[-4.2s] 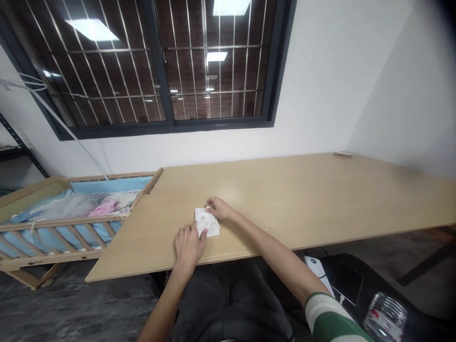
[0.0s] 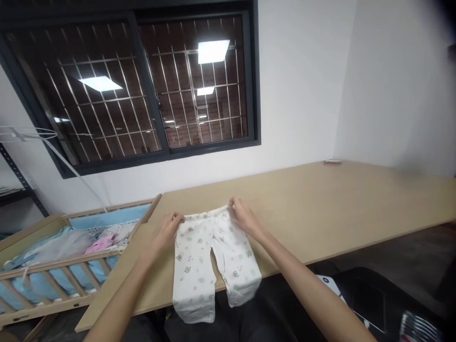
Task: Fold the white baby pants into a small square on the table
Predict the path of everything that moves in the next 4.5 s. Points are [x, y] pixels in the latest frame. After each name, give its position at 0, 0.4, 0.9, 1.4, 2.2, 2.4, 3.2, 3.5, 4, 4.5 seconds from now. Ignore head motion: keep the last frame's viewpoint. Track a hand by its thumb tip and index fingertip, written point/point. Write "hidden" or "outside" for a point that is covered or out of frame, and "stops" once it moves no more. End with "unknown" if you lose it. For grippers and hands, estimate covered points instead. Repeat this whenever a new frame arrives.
white patterned baby pants: [212, 243] [215, 250] [217, 246] [216, 238] [210, 243] [209, 244] [202, 251] [200, 254] [197, 261] [194, 248]
left hand: [177, 225]/[184, 223] [193, 238]/[194, 235] [200, 231]/[197, 226] [208, 224]/[205, 221] [265, 285]/[259, 273] [262, 283]/[258, 272] [223, 278]/[232, 275] [202, 283]/[210, 283] [181, 298]/[188, 294] [205, 312]/[201, 287]
right hand: [232, 208]/[229, 207] [233, 229]/[227, 228] [226, 222]/[222, 220] [226, 213]/[223, 208] [226, 212]/[227, 212] [228, 211]/[227, 211] [210, 203]/[211, 200] [197, 208]/[197, 203] [188, 214]/[188, 212] [167, 293]/[156, 275]

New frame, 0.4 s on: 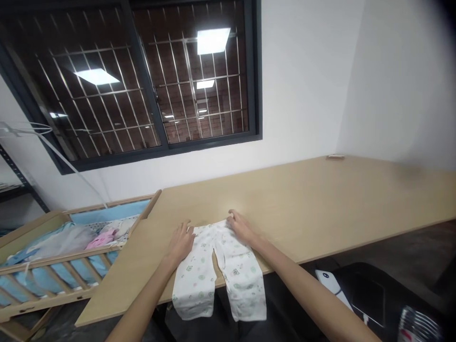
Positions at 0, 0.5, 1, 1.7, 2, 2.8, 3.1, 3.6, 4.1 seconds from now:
white patterned baby pants: [215, 247] [217, 242] [217, 234] [210, 240] [210, 240] [202, 247] [200, 251] [197, 257] [194, 245]
left hand: [193, 234]/[194, 232] [200, 227]/[198, 223] [208, 221]/[205, 218] [266, 283]/[260, 270] [264, 280]/[259, 269] [223, 276]/[233, 273] [202, 281]/[210, 281] [181, 295]/[188, 291] [205, 308]/[201, 284]
right hand: [234, 225]/[228, 225] [226, 219]/[223, 216] [226, 210]/[223, 205] [227, 208]/[227, 209] [229, 207]/[228, 207] [211, 199]/[212, 196] [197, 205]/[197, 200] [188, 211]/[188, 208] [166, 290]/[155, 273]

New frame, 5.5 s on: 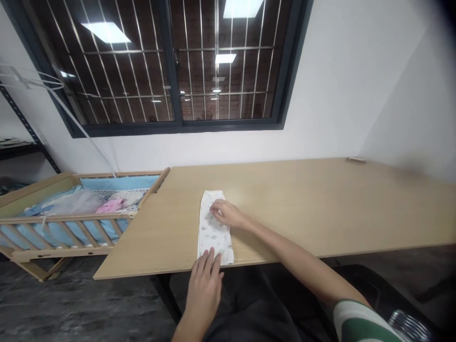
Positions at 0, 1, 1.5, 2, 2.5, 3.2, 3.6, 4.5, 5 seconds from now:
white patterned baby pants: [214, 231] [228, 252] [222, 233] [225, 232] [221, 221] [219, 232] [220, 231] [225, 224] [225, 224]
left hand: [217, 270]/[220, 255] [205, 291]/[214, 285] [214, 210]/[212, 213] [220, 227]/[213, 219] [232, 265]/[224, 247] [230, 265]/[224, 245] [226, 268]/[219, 249] [212, 212]/[214, 213] [225, 219]/[217, 209]
right hand: [214, 212]/[210, 213] [255, 297]/[240, 292] [234, 209]/[230, 210] [223, 213]/[220, 202] [206, 243]/[198, 233] [213, 219]/[208, 207] [228, 255]/[226, 245] [237, 214]/[236, 207] [232, 218]/[230, 207]

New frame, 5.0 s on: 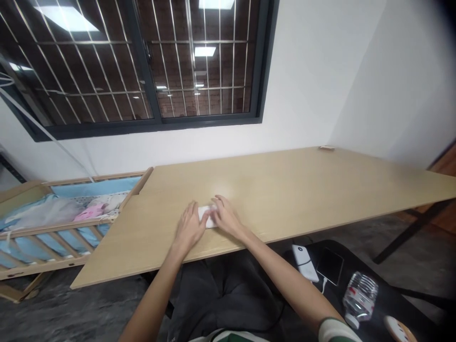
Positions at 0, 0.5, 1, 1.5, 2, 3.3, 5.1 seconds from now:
white patterned baby pants: [207, 216] [203, 217] [205, 216] [202, 203] [203, 223] [201, 222] outside
left hand: [206, 211]/[198, 202] [205, 228]/[197, 215] [204, 228]/[198, 214] [193, 208]/[190, 207] [195, 226]/[191, 223] [214, 242]/[206, 226] unknown
right hand: [213, 209]/[211, 199] [211, 221]/[208, 209] [215, 226]/[209, 209] [210, 195]/[208, 183] [203, 208]/[201, 200] [195, 211]/[190, 205] outside/[102, 323]

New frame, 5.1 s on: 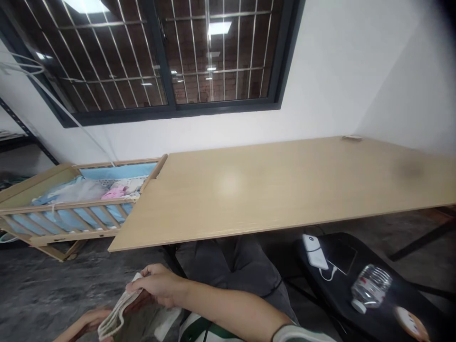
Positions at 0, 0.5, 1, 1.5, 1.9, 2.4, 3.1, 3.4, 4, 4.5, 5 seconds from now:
white patterned baby pants: [128, 312] [141, 289] [148, 295] [185, 241] [218, 195] [222, 210] [220, 196] [217, 200] [217, 202] [209, 205] [205, 213]
right hand: [118, 291]/[138, 280] [119, 315]/[138, 278] [140, 301]/[143, 256] [223, 205]/[209, 201] [239, 159]/[236, 158] [234, 185]/[229, 180] [234, 179]/[231, 176] [235, 177]/[235, 176] [234, 175]/[234, 172] [219, 169]/[221, 165] [200, 177]/[200, 173]

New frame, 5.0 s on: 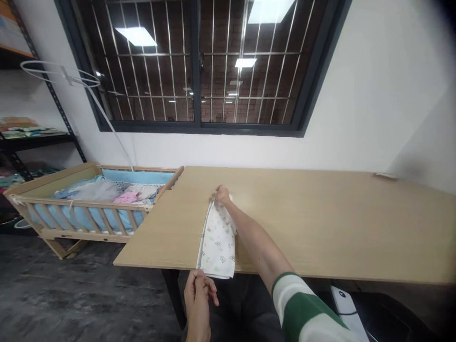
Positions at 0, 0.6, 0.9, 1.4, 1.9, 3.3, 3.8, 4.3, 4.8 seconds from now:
white patterned baby pants: [217, 239] [217, 239] [220, 232] [220, 235] [228, 226] [249, 249] [234, 231] [237, 222] [235, 231]
left hand: [203, 267]/[207, 280] [234, 291]/[232, 268] [230, 292]/[227, 268] [238, 286]/[232, 260] [249, 267]/[240, 245] [224, 285]/[240, 278] [229, 209]/[228, 212] [249, 256]/[238, 238] [250, 270]/[241, 248]
right hand: [215, 196]/[216, 192] [201, 220]/[199, 206] [203, 271]/[188, 254] [210, 219]/[206, 209] [222, 203]/[220, 196] [272, 284]/[259, 275] [243, 210]/[240, 210] [228, 234]/[218, 219] [223, 236]/[215, 224]

